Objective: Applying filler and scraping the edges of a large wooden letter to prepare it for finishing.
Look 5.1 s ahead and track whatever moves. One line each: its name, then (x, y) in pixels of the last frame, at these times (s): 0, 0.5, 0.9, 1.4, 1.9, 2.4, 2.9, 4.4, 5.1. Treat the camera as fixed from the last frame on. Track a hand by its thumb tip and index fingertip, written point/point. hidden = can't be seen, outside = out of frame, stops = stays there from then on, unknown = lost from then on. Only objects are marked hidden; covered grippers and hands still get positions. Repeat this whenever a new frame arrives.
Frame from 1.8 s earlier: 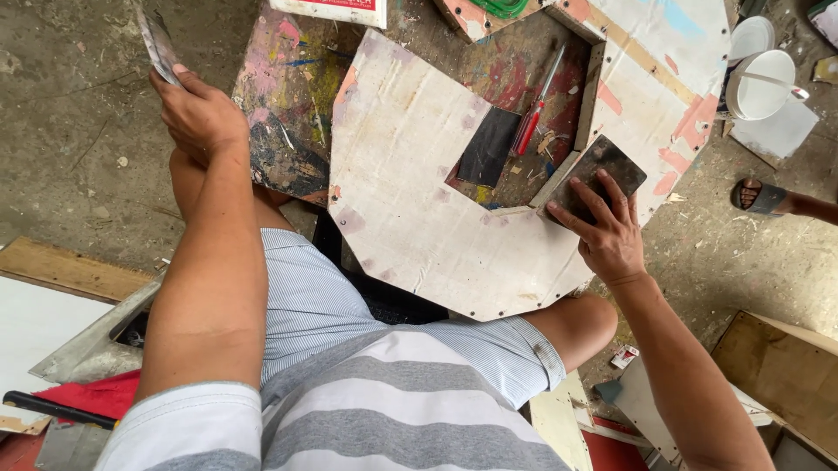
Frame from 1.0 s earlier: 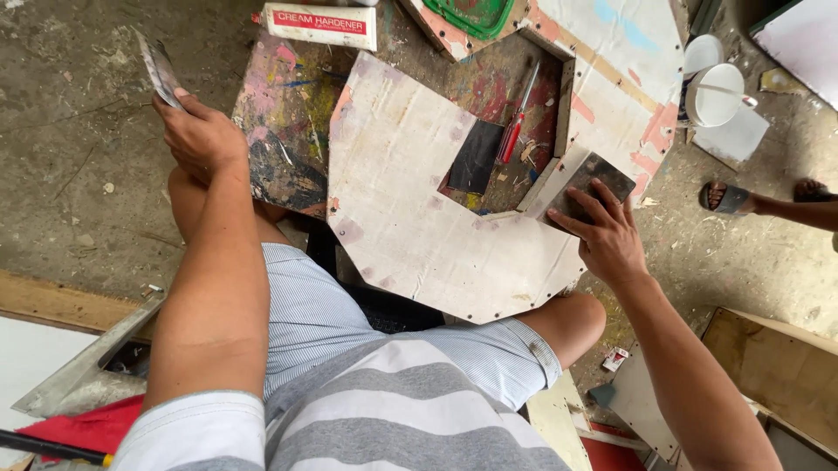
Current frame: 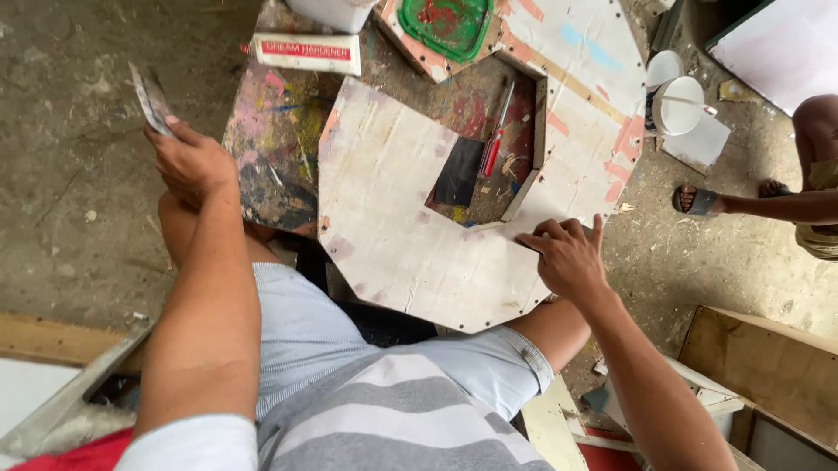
dark rectangular metal scraper: (553, 238) (598, 155) (589, 149) (584, 152) (583, 156) (602, 165) (560, 202) (611, 324) (545, 324)
long narrow metal blade with hooked end: (152, 99) (154, 101) (153, 101) (153, 100) (152, 102) (156, 99) (158, 100) (431, 245) (513, 315)
left hand: (167, 122)/(161, 123) (167, 123)/(157, 124) (165, 125)/(159, 125) (163, 123)/(152, 125) (163, 122)/(143, 122) (166, 119)/(163, 122) (168, 120)/(170, 124) (398, 204)/(393, 202) (507, 263)/(500, 283)
right hand: (545, 246)/(517, 235) (599, 186)/(562, 172) (585, 178)/(556, 167) (583, 187)/(550, 171) (580, 196)/(549, 174) (586, 192)/(565, 175) (566, 208)/(538, 187) (634, 320)/(622, 313) (564, 319)/(535, 303)

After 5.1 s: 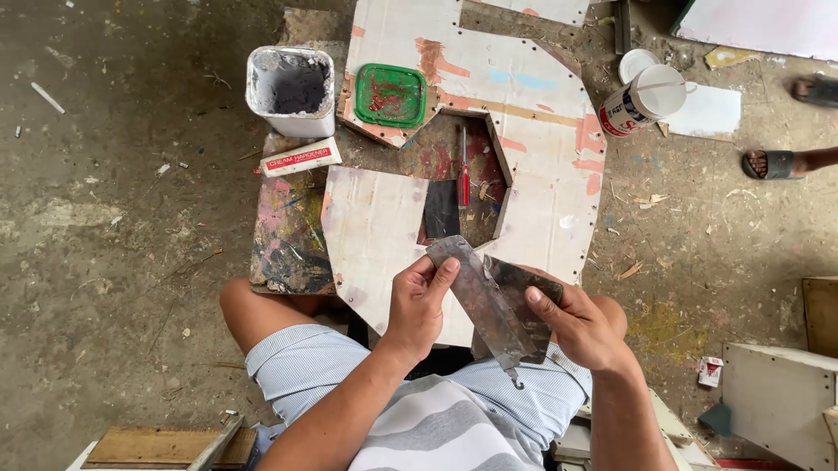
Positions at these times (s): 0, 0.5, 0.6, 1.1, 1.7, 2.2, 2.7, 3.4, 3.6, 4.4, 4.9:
dark rectangular metal scraper: (521, 306) (618, 280) (602, 289) (504, 315) (550, 295) (593, 212) (554, 155) (545, 155) (544, 155) (565, 155) (545, 190)
long narrow metal blade with hooked end: (478, 301) (448, 266) (453, 263) (469, 265) (427, 272) (377, 237) (382, 232) stops
left hand: (458, 259)/(460, 277) (411, 251)/(424, 247) (419, 253)/(433, 250) (450, 261)/(461, 254) (411, 227)/(414, 239) (369, 196)/(380, 203) (375, 191)/(386, 198) stops
right hand: (536, 297)/(508, 291) (641, 269)/(626, 258) (630, 278)/(619, 255) (517, 292)/(509, 274) (585, 276)/(587, 248) (599, 216)/(589, 188) (559, 184)/(530, 189) (549, 182)/(523, 187) (550, 185)/(521, 188) (567, 182)/(538, 178) (540, 204)/(523, 193)

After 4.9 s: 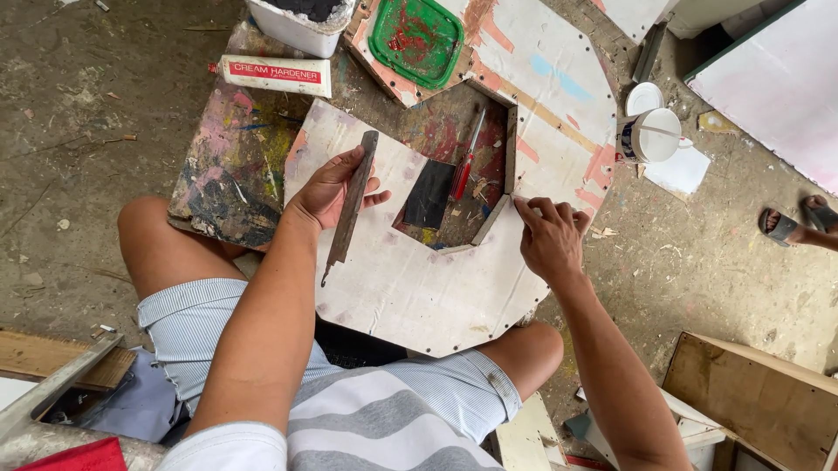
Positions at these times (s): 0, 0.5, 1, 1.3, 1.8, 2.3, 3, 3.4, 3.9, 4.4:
dark rectangular metal scraper: (540, 212) (544, 214) (575, 187) (606, 194) (617, 348) (551, 332) (456, 355) (483, 350) (491, 304) (540, 346)
long narrow metal blade with hooked end: (352, 200) (351, 201) (350, 201) (350, 201) (360, 195) (342, 314) (413, 337) (408, 331) (482, 440) (407, 239)
left hand: (362, 148)/(370, 167) (362, 148)/(371, 166) (362, 148)/(371, 164) (361, 149)/(373, 165) (350, 148)/(369, 152) (298, 285)/(310, 291) (382, 294)/(388, 301) (375, 279)/(371, 299) (476, 363)/(463, 377) (346, 222)/(357, 236)
right hand: (529, 224)/(516, 206) (525, 237)/(508, 215) (566, 215)/(539, 206) (593, 205)/(574, 190) (633, 356)/(666, 347) (583, 333)/(569, 310) (460, 345)/(425, 321) (506, 331)/(460, 322) (496, 259)/(460, 282) (574, 311)/(549, 330)

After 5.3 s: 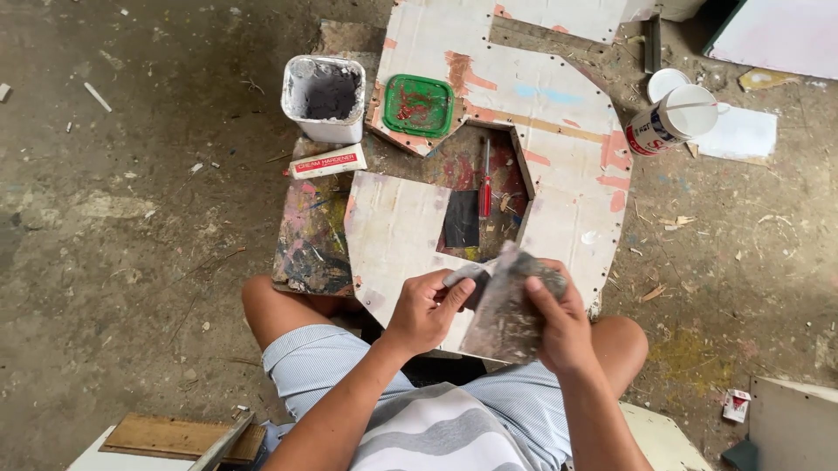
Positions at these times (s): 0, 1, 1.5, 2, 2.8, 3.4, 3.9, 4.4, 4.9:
dark rectangular metal scraper: (512, 305) (541, 215) (551, 183) (545, 197) (569, 144) (569, 140) (582, 161) (580, 215) (578, 283)
long narrow metal blade with hooked end: (469, 279) (392, 248) (392, 245) (389, 243) (389, 243) (389, 242) (391, 242) (391, 245) (443, 245)
left hand: (472, 281)/(469, 296) (394, 198)/(403, 218) (391, 196)/(398, 219) (391, 196)/(399, 218) (391, 195)/(396, 219) (392, 195)/(395, 220) (394, 195)/(398, 217) (394, 196)/(399, 219) (413, 204)/(420, 220)
right hand: (531, 277)/(528, 268) (563, 184)/(548, 174) (551, 186)/(538, 175) (549, 202)/(534, 189) (568, 171)/(540, 176) (568, 175)/(539, 174) (567, 181)/(544, 172) (556, 205)/(541, 206) (615, 279)/(617, 250)

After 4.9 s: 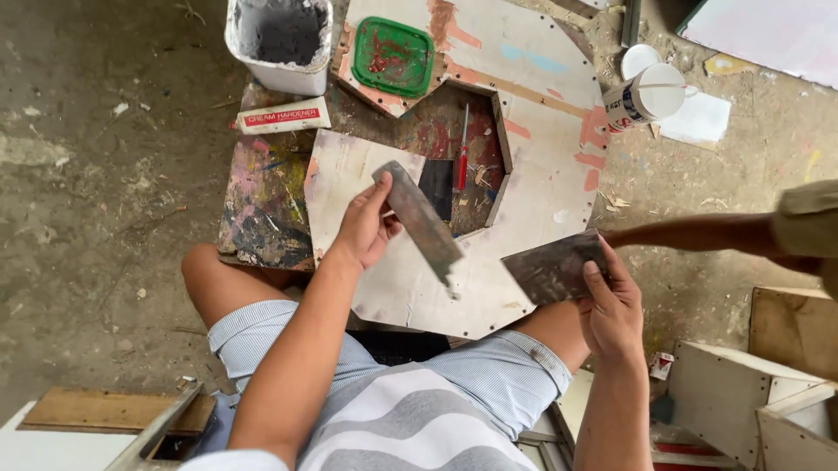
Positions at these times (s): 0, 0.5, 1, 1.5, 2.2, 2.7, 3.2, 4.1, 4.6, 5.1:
dark rectangular metal scraper: (555, 268) (509, 263) (507, 283) (518, 314) (552, 281) (488, 267) (547, 260) (536, 161) (532, 162) (553, 183)
long narrow metal blade with hooked end: (419, 222) (467, 273) (459, 271) (445, 260) (441, 227) (453, 223) (446, 255) (391, 243) (388, 240) (384, 238)
left hand: (389, 175)/(395, 193) (452, 230)/(453, 246) (436, 231)/(441, 247) (405, 210)/(410, 236) (392, 197)/(403, 217) (429, 216)/(442, 228) (417, 207)/(415, 230) (372, 197)/(384, 197) stops
right hand: (593, 267)/(597, 237) (522, 252)/(516, 230) (504, 260)/(483, 246) (510, 271)/(486, 294) (561, 235)/(545, 250) (500, 239)/(496, 232) (576, 228)/(566, 223) (541, 167)/(526, 156) (536, 167)/(519, 153) (534, 190)/(515, 170)

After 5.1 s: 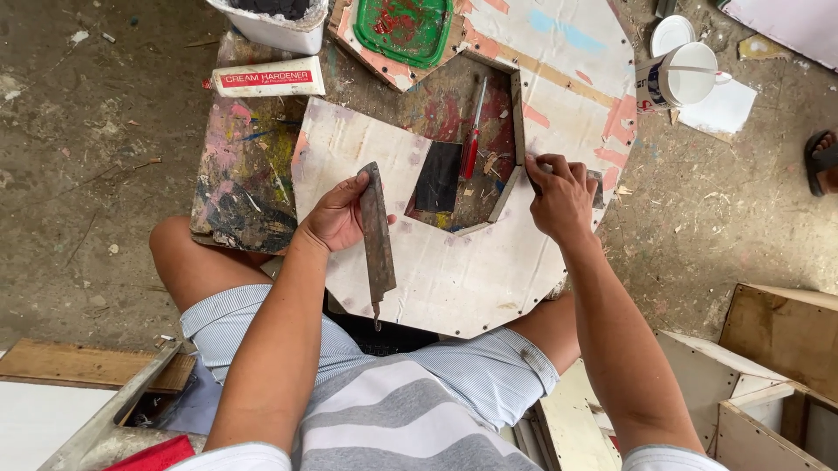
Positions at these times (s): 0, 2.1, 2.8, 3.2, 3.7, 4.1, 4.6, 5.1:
dark rectangular metal scraper: (566, 184) hidden (453, 306) (459, 321) (528, 304) (489, 285) (574, 329) (535, 343)
long narrow metal blade with hooked end: (376, 233) (378, 237) (400, 243) (413, 264) (386, 312) (402, 332) (411, 275) (458, 294)
left hand: (366, 179)/(379, 185) (356, 199)/(359, 203) (402, 258)/(394, 233) (411, 285)/(416, 262) (402, 290)/(426, 290) (436, 285)/(436, 319) (403, 242)/(403, 268) (460, 276)/(440, 311)
right hand: (544, 189)/(526, 164) (538, 251)/(530, 242) (460, 293)/(454, 295) (460, 304)/(457, 314) (548, 286)/(543, 294) (491, 265)/(499, 262) (613, 335)/(590, 312) (532, 343)/(529, 329)

